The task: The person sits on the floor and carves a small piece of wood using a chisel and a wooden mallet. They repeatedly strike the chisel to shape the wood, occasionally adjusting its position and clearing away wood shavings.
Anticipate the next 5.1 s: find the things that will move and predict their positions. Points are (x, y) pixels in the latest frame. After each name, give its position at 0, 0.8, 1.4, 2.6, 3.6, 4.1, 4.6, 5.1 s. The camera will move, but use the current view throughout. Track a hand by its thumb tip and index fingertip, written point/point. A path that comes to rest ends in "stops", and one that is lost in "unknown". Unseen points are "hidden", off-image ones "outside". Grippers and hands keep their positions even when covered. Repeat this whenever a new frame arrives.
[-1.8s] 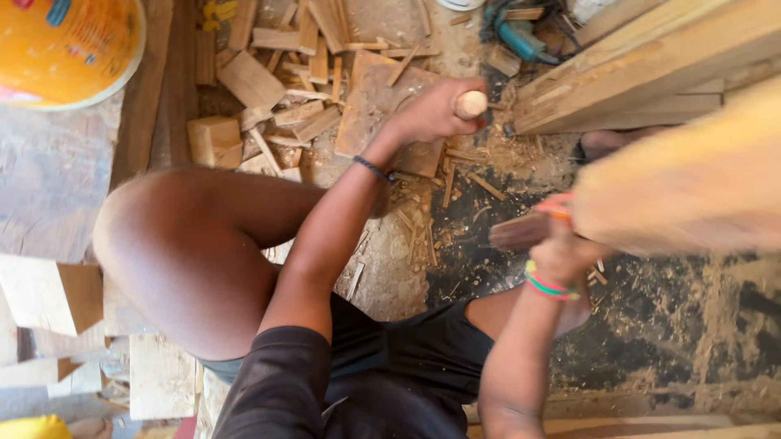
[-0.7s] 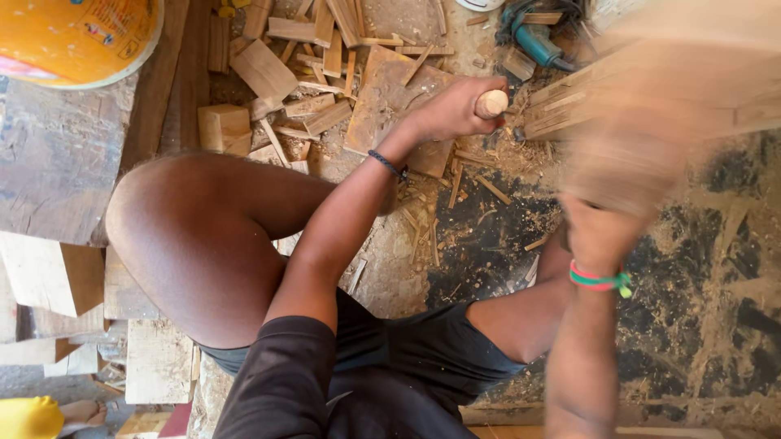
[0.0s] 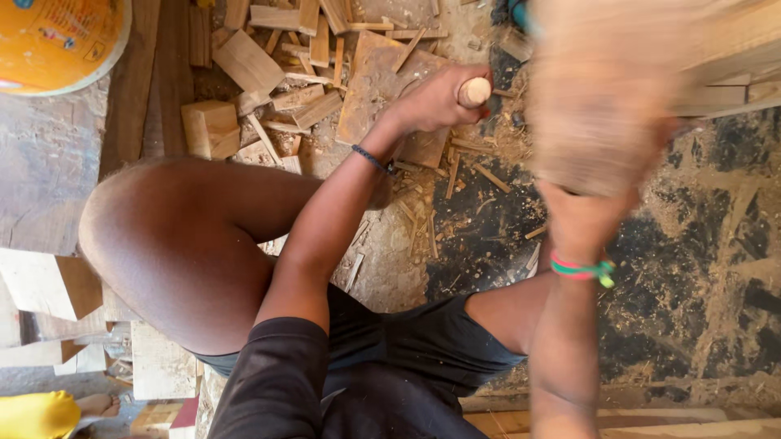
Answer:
wooden mallet: (600, 110) (541, 110) (548, 180) (643, 284) (707, 209) (592, 124) (542, 124) (604, 163)
wide chisel with wooden handle: (470, 94) (451, 96) (443, 91) (462, 92) (460, 78) (469, 83) (448, 94) (464, 80)
left hand: (484, 114)/(479, 97) (466, 118)/(462, 103) (466, 106)/(458, 98) (484, 109)/(471, 94) (479, 94)/(466, 83) (479, 106)/(471, 89) (465, 113)/(464, 95) (478, 101)/(469, 81)
right hand: (536, 173)/(605, 133) (517, 173)/(609, 122) (517, 228)/(563, 206) (590, 282)/(588, 285) (633, 201)/(739, 201) (561, 174)/(633, 134) (528, 201)/(607, 146) (552, 218)/(638, 183)

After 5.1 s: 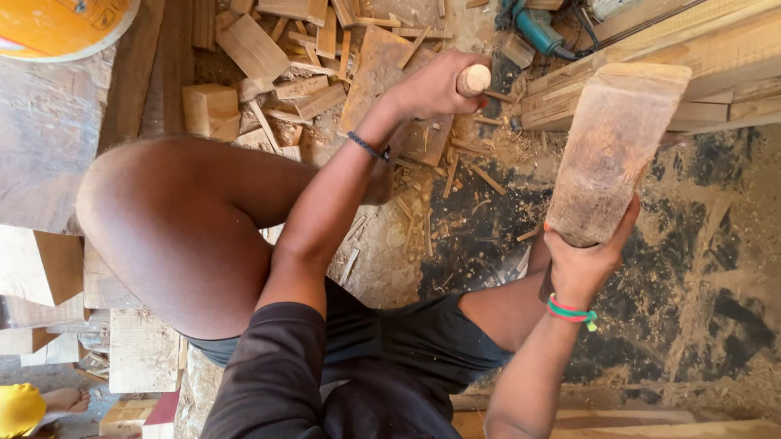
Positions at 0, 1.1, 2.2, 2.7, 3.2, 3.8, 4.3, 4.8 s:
wooden mallet: (604, 171) (619, 127) (525, 197) (499, 218) (475, 216) (488, 181) stops
wide chisel with wooden handle: (471, 82) (469, 89) (439, 69) (516, 72) (513, 18) outside (370, 54) (347, 62)
bunch of split wooden pegs: hidden hidden (429, 97) (429, 97) (429, 97) (429, 97) (429, 97) (461, 109)
left hand: (483, 103)/(476, 83) (478, 113)/(471, 95) (461, 83)/(451, 72) (559, 80)/(536, 58) (649, 104)/(625, 90) (544, 9)/outside (414, 100)/(417, 92) (384, 110)/(393, 87)
right hand: (548, 222)/(632, 192) (551, 169)/(682, 139) (480, 215)/(511, 197) (465, 217)/(474, 211) (460, 213)/(462, 219) (484, 152)/(491, 146) (464, 121)/(468, 118) (464, 119)/(458, 111)

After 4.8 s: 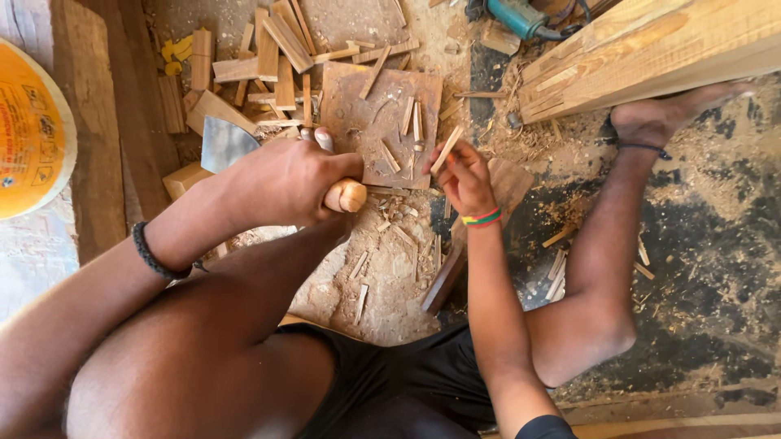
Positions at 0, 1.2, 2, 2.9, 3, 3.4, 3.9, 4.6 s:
wide chisel with wooden handle: (293, 173) (290, 160) (285, 162) (311, 154) (309, 157) (303, 159) (304, 161) (241, 110)
bunch of split wooden pegs: (444, 150) (422, 130) (658, 245) (572, 267) (563, 270) stops
small wood sliver: (389, 156) (389, 156) (389, 156) (389, 156) (389, 156) (410, 156) (434, 173) hidden
left hand: (341, 208)/(348, 180) (351, 195)/(349, 169) (322, 199)/(320, 162) (356, 184)/(350, 157) (355, 185)/(347, 160) (343, 185)/(338, 157) (345, 193)/(342, 156) (310, 112)/(266, 80)
right hand: (450, 158)/(442, 150) (415, 133)/(432, 123) (665, 232)/(661, 231) (536, 165)/(542, 154) (462, 154)/(465, 142) (412, 164)/(414, 162) (439, 183)/(437, 179) (375, 80)/(376, 82)

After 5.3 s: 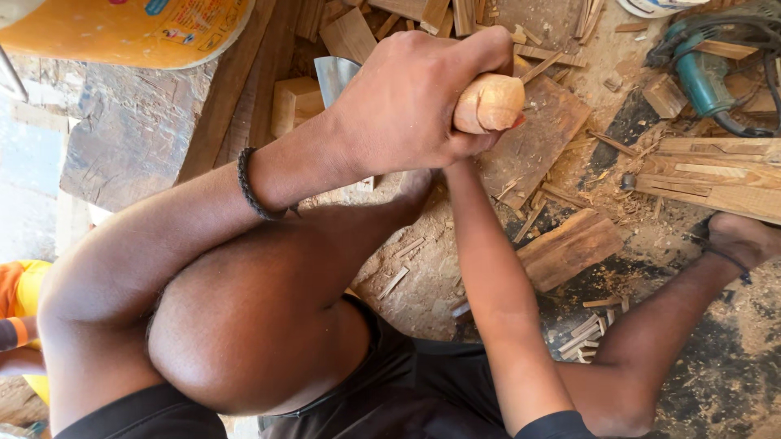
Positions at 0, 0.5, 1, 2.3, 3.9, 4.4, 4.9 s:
wooden mallet: (552, 259) (552, 259) (552, 259) (552, 259) (552, 259) (562, 281) (575, 273)
wide chisel with wooden handle: (439, 98) (449, 110) (496, 132) (458, 143) hidden hidden (628, 192)
small wood block: hidden hidden (505, 48) (510, 163) hidden hidden hidden
left hand: (500, 134)/(493, 77) (498, 147)/(504, 89) (545, 185)/(582, 122) (510, 176)/(493, 136) unknown
right hand: (429, 100)/(425, 91) (377, 140)/(373, 130) (389, 138)/(386, 126) (500, 162)/(500, 169) (577, 269)/(580, 277) (506, 258)/(521, 254) (535, 257)/(536, 250)

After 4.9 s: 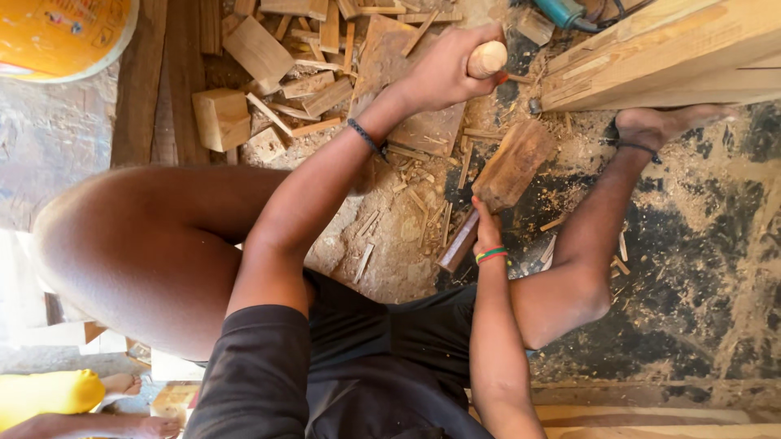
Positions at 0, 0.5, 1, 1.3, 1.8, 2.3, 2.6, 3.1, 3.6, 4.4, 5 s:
wooden mallet: (503, 183) (501, 184) (521, 171) (613, 146) (682, 209) (487, 113) (567, 133) (586, 201) (576, 191) (605, 152) (677, 137)
wide chisel with wooden handle: (481, 62) (487, 132) (447, 54) (465, 92) (458, 72) (446, 65) (439, 62) (465, 70) (472, 56) (458, 49) (441, 55)
left hand: (504, 81)/(491, 59) (485, 154)/(495, 133) (466, 73)/(459, 63) (478, 113)/(473, 97) (472, 90)/(463, 81) (457, 105)/(462, 80) (460, 89)/(464, 56) (484, 87)/(475, 71) (484, 94)/(482, 75) (477, 69)/(464, 54) (463, 73)/(453, 64)
right hand: (478, 199)/(479, 196) (469, 205)/(472, 205) (483, 202)/(487, 202) (522, 189)/(544, 181) (611, 198)/(672, 178) (515, 171)/(561, 114) (521, 192)/(562, 174) (524, 227)/(529, 227) (514, 222)/(528, 218) (520, 199)/(545, 191) (567, 183)/(649, 166)

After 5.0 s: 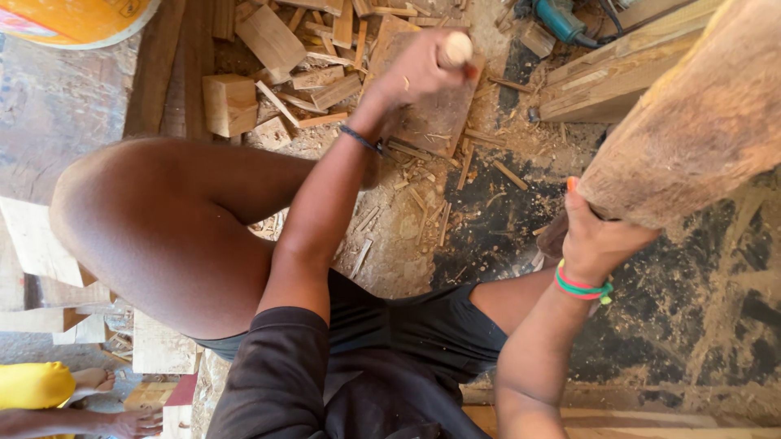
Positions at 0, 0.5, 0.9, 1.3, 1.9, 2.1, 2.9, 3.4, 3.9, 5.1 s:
wooden mallet: (677, 140) (663, 142) (650, 120) (536, 102) (571, 131) (572, 162) (610, 151) (628, 126) (645, 108) (558, 87)
wide chisel with wooden handle: (451, 52) (467, 60) (461, 58) (457, 73) (448, 55) (465, 62) (460, 61) (448, 32) (463, 63) (430, 67)
left hand: (472, 72)/(462, 63) (485, 83)/(471, 69) (476, 79)/(471, 60) (472, 92)/(476, 58) (466, 81)/(457, 66) (479, 85)/(471, 67) (475, 79)/(465, 63) (470, 57)/(455, 40) (477, 80)/(466, 65) (449, 90)/(446, 76)
right hand: (568, 182)/(646, 169) (551, 184)/(627, 175) (555, 168)/(632, 149) (526, 174)/(577, 138) (526, 201)/(573, 178) (522, 215)/(553, 204) (535, 202)/(575, 191) (536, 185)/(577, 174) (548, 170)/(606, 156) (529, 158)/(583, 128)

